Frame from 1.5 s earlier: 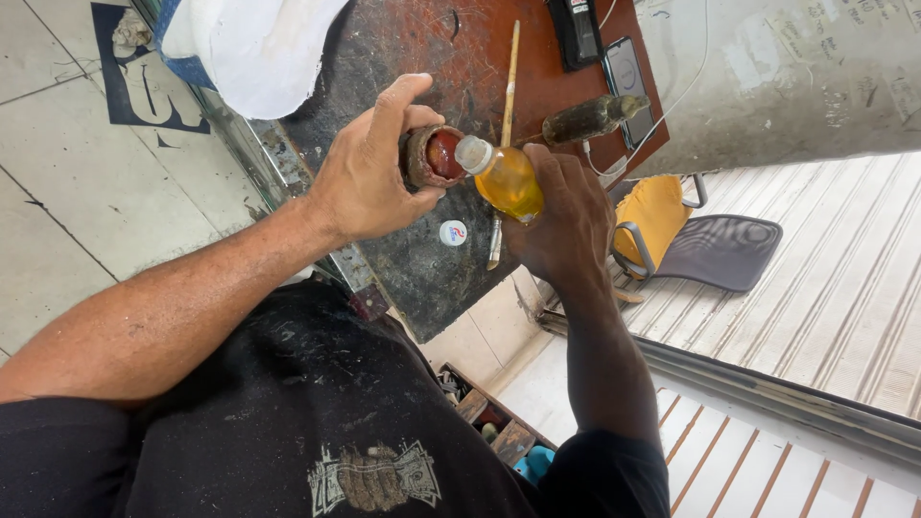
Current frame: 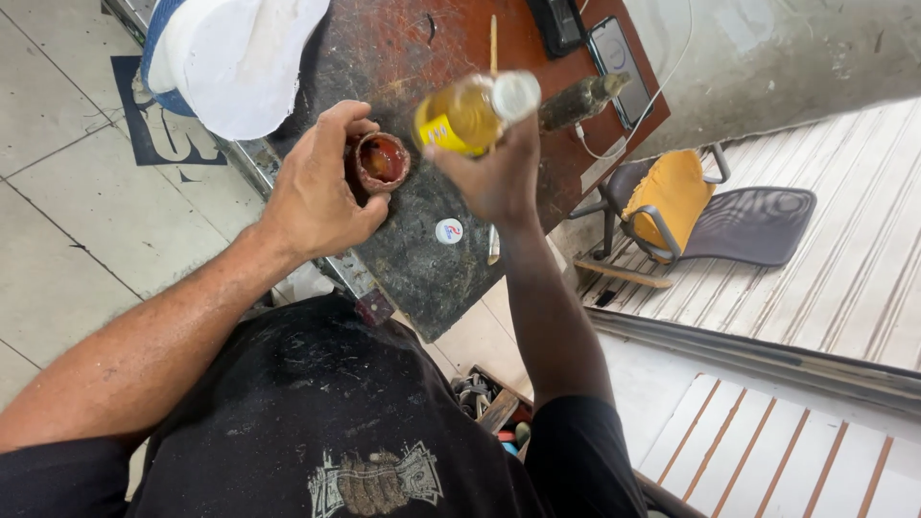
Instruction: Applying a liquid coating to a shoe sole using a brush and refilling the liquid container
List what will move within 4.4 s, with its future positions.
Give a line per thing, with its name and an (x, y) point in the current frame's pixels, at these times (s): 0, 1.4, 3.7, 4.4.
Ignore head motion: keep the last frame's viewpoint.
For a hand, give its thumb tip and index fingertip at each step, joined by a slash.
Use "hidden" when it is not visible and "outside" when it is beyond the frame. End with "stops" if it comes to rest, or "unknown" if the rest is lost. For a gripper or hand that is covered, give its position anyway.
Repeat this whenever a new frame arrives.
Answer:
plastic bottle with yellow label: (469, 115) (465, 43) (451, 21) (451, 21)
blue sneaker with white sole: (233, 60) (233, 60) (102, 144) (123, 283)
long wooden paintbrush: (494, 65) (494, 65) (494, 168) (483, 189)
left hand: (382, 194)/(366, 110) (461, 89)/(453, 25) (60, 80)/(80, 47) (136, 256)/(191, 210)
right hand: (427, 145)/(483, 86) (488, 26)/(484, 0) (401, 164)/(405, 164) (451, 166)/(475, 156)

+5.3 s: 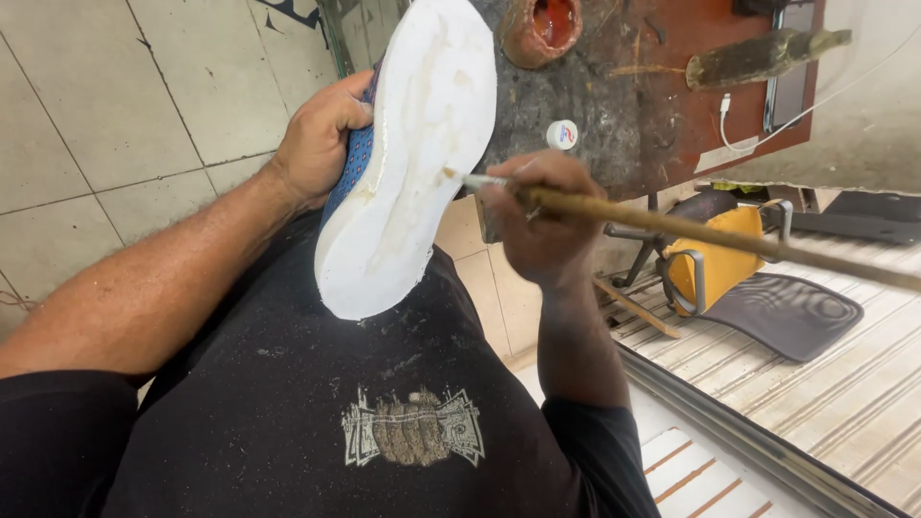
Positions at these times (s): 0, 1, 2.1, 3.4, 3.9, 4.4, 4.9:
blue sneaker with white sole: (410, 161) (420, 180) (422, 163) (423, 163) (409, 142) (369, 124) (394, 172)
long wooden paintbrush: (684, 229) (661, 288) (631, 348) (649, 258) (790, 152) outside (797, 110)
left hand: (367, 119)/(386, 121) (374, 122)/(360, 132) (379, 110)/(372, 119) (379, 106)/(378, 113) (375, 97)/(390, 97) (307, 53)/(364, 67) (386, 66)/(386, 120)
right hand: (486, 188)/(507, 195) (461, 265)/(485, 270) (404, 270)/(421, 288) (478, 227)/(496, 249) (630, 59)/(638, 76) outside (691, 85)/(680, 85)

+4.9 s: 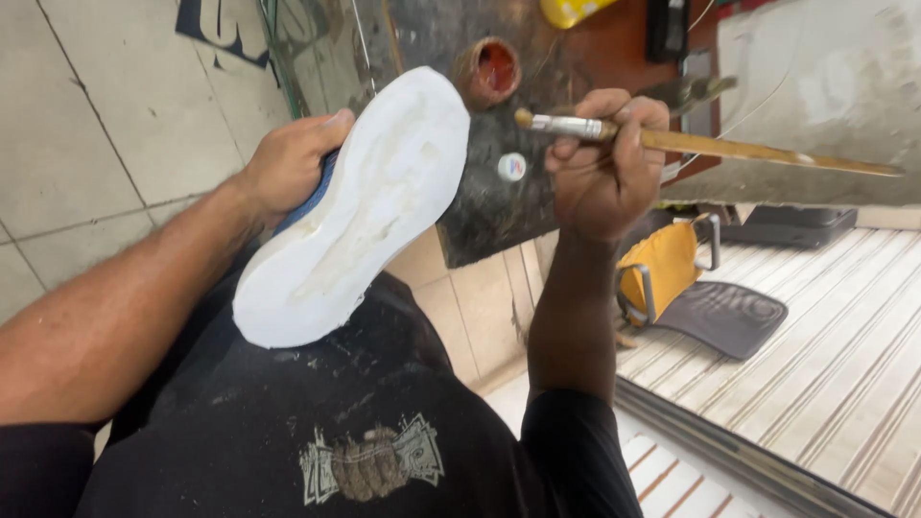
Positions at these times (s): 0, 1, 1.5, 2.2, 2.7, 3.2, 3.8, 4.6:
blue sneaker with white sole: (357, 209) (366, 214) (367, 212) (369, 214) (378, 212) (378, 216) (382, 209) (315, 199)
long wooden paintbrush: (705, 145) (645, 273) (653, 291) (642, 264) (596, 291) (556, 306) (482, 439) (715, 241)
left hand: (346, 111)/(347, 160) (359, 122)/(356, 167) (357, 124)/(357, 171) (357, 135)/(342, 167) (360, 123)/(357, 165) (358, 124)/(364, 164) (361, 118)/(357, 162) (285, 166)/(322, 158)
right hand: (618, 127)/(610, 127) (454, 236)/(472, 260) (474, 221)/(491, 245) (466, 209)/(488, 239) (458, 259)/(475, 270) (374, 311)/(371, 319) (310, 347)/(321, 356) (566, 144)/(579, 160)

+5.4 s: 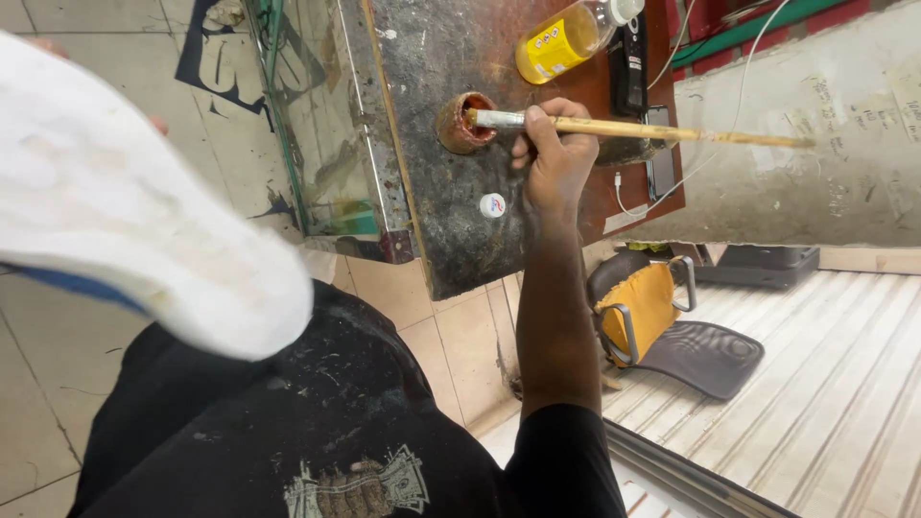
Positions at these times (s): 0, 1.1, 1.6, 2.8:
blue sneaker with white sole: (122, 209) (233, 344) (66, 374) (78, 356)
long wooden paintbrush: (640, 131) (495, 252) (396, 280) (495, 383)
left hand: (327, 234)/(337, 143) (307, 384)/(174, 294) (169, 427)/outside (122, 417)/(34, 296)
right hand: (537, 110)/(542, 112) (326, 246)/(359, 240) (216, 274)/(254, 271) (285, 329)/(298, 337)

